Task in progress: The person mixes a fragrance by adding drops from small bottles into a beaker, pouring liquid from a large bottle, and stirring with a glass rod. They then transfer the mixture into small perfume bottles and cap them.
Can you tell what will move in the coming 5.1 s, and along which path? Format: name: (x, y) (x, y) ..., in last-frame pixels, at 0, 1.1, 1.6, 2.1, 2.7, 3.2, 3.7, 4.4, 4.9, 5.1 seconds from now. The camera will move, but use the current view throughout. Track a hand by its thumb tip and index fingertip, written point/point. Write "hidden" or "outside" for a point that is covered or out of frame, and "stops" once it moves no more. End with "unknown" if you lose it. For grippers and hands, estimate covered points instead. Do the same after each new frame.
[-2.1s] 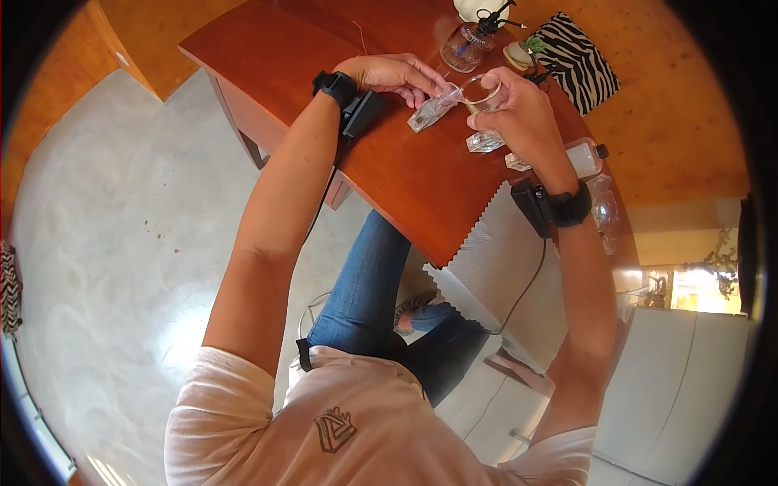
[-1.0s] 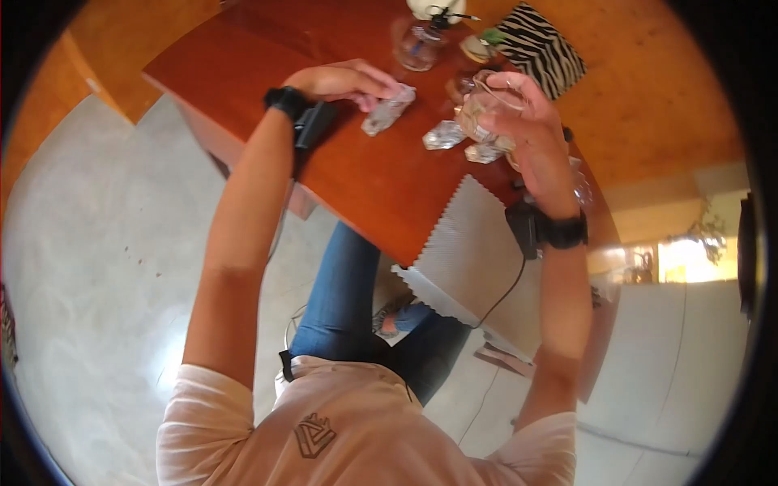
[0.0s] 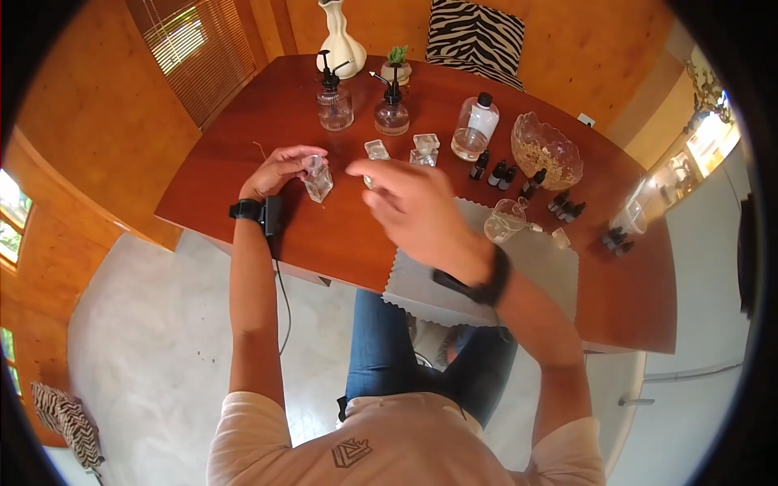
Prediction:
left hand: (309, 160)/(323, 152) (308, 158)/(323, 149) (306, 156)/(320, 145) (307, 155)/(321, 144) (305, 157)/(321, 146) (305, 147)/(318, 135) (230, 284)/(243, 259) (268, 437)/(258, 441) (247, 420)/(247, 420) unknown
right hand: (372, 191)/(353, 168) (674, 188)/(670, 184) (623, 228)/(622, 217) (559, 238)/(565, 218) (572, 205)/(567, 200) (379, 270)/(377, 256) (424, 318)/(422, 305) (305, 274)/(300, 252) (257, 274)/(258, 251) unknown

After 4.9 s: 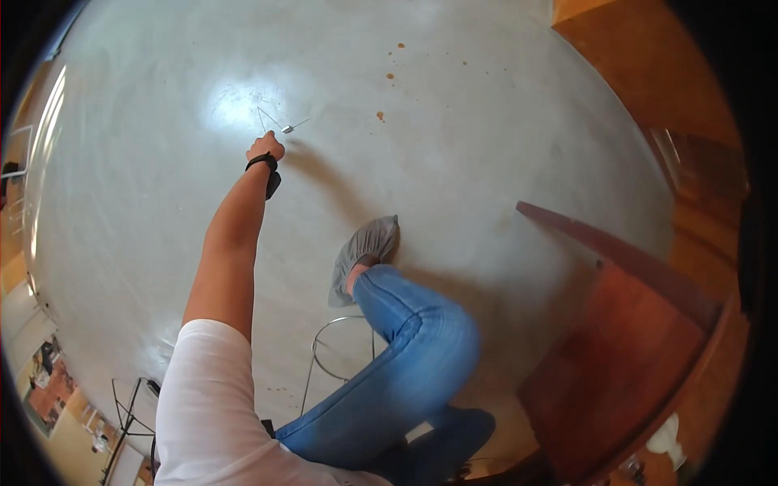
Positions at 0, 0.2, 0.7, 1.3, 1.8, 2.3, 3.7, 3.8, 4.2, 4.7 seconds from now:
silver spray pump with dip tube: (287, 129) (298, 168) (376, 384) outside outside outside outside outside hidden hidden

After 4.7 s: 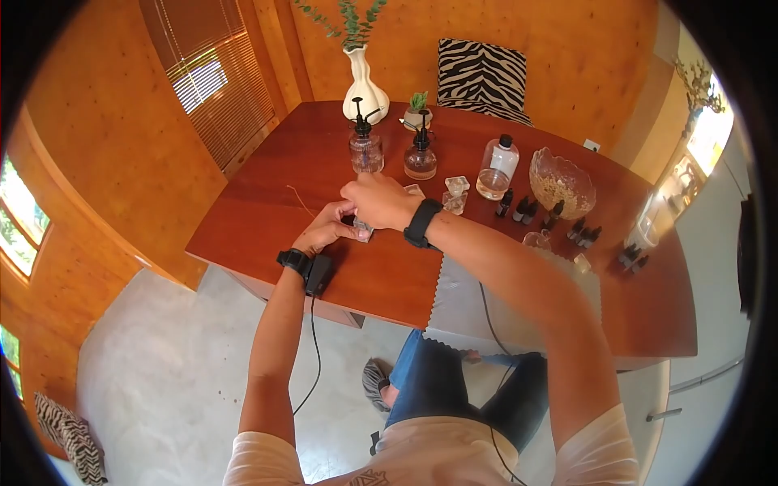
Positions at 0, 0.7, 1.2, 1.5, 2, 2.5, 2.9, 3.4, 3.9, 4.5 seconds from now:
left hand: (369, 237)/(372, 215) (368, 234)/(371, 215) (366, 233)/(370, 213) (367, 233)/(370, 214) (367, 231)/(370, 211) (365, 231)/(369, 214) (366, 230)/(370, 210) (362, 230)/(367, 216) (368, 230)/(372, 202) (370, 228)/(374, 199)
right hand: (360, 209)/(358, 200) (351, 205)/(363, 196) (356, 208)/(361, 198) (351, 207)/(354, 196) (350, 208)/(357, 195) (361, 207)/(364, 206) (363, 202)/(363, 202) (344, 215)/(362, 203) (599, 270)/(599, 259) (584, 267)/(587, 256)

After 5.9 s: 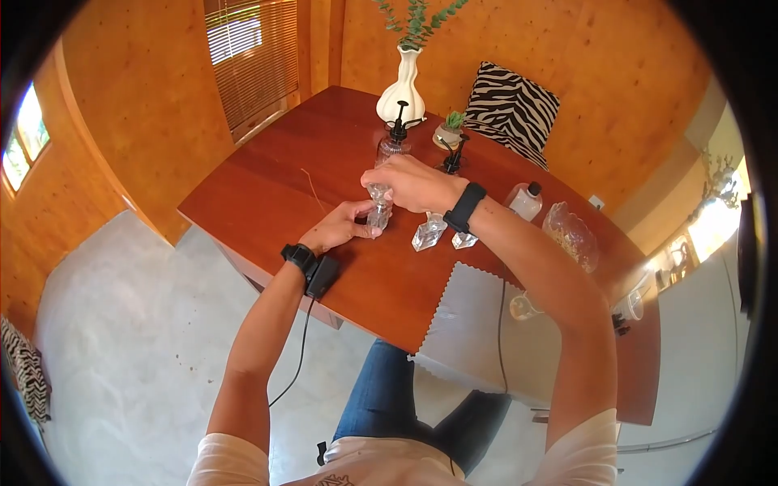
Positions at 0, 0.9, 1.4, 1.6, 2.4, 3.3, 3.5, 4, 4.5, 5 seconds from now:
left hand: (383, 233)/(391, 213) (376, 226)/(383, 197) (368, 208)/(369, 175) (423, 242)/(423, 209) (435, 244)/(434, 239) (434, 242)/(438, 235) (434, 242)/(440, 235) (432, 241)/(437, 233) stops
right hand: (388, 191)/(379, 188) (508, 237)/(493, 208) (585, 342)/(586, 325) (579, 336)/(576, 322) (431, 219)/(438, 210) (440, 215)/(439, 211) (444, 219)/(441, 214) (434, 220)/(441, 205) (436, 218)/(441, 205) (445, 214)/(444, 208)

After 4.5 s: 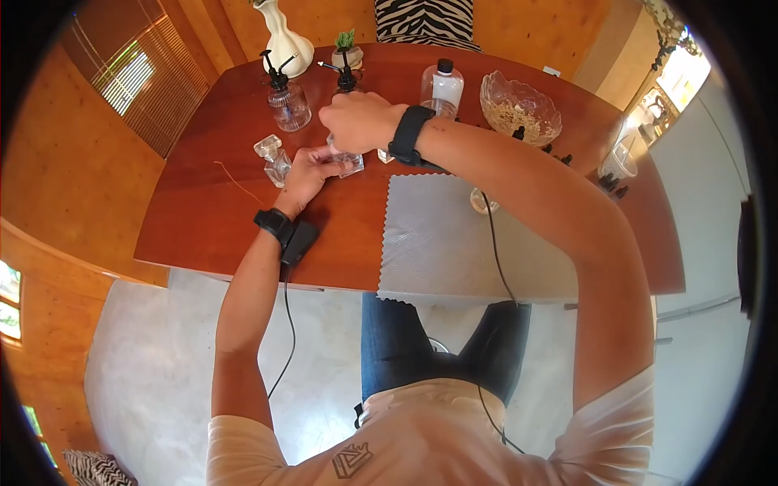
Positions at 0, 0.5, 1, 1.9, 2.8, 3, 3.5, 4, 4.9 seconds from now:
right hand: (336, 142)/(340, 127) (343, 133)/(341, 128) (325, 148)/(343, 129) (345, 144)/(348, 131) (325, 146)/(342, 128) (314, 134)/(337, 119) (330, 148)/(348, 123) (344, 144)/(346, 128) (333, 145)/(339, 123)

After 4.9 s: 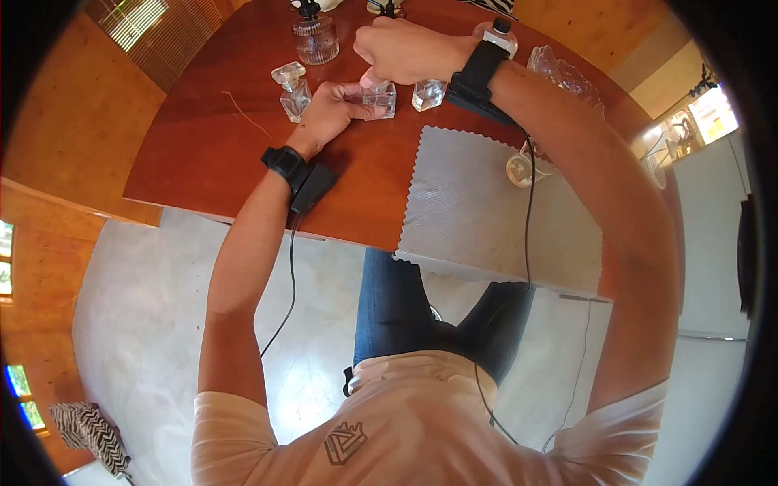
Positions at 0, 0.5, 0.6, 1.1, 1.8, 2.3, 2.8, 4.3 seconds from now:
square glass perfume bottle with clear cap: (378, 98) (378, 101) (379, 101) (379, 95) (379, 99) (383, 89) (397, 89) (571, 102)
small dark dropper bottle: hidden hidden hidden hidden hidden (646, 202) (646, 202) (667, 220)
left hand: (380, 112)/(380, 101) (382, 110)/(382, 99) (381, 111)/(381, 99) (381, 112)/(382, 100) (382, 112)/(383, 99) (383, 110)/(383, 102) (384, 104)/(384, 83) (577, 194)/(585, 168)
right hand: (367, 80)/(378, 58) (371, 77)/(380, 60) (364, 70)/(374, 55) (368, 56)/(384, 47) (371, 84)/(390, 62) (445, 124)/(477, 126) (598, 249)/(594, 255) (657, 224)/(654, 218)

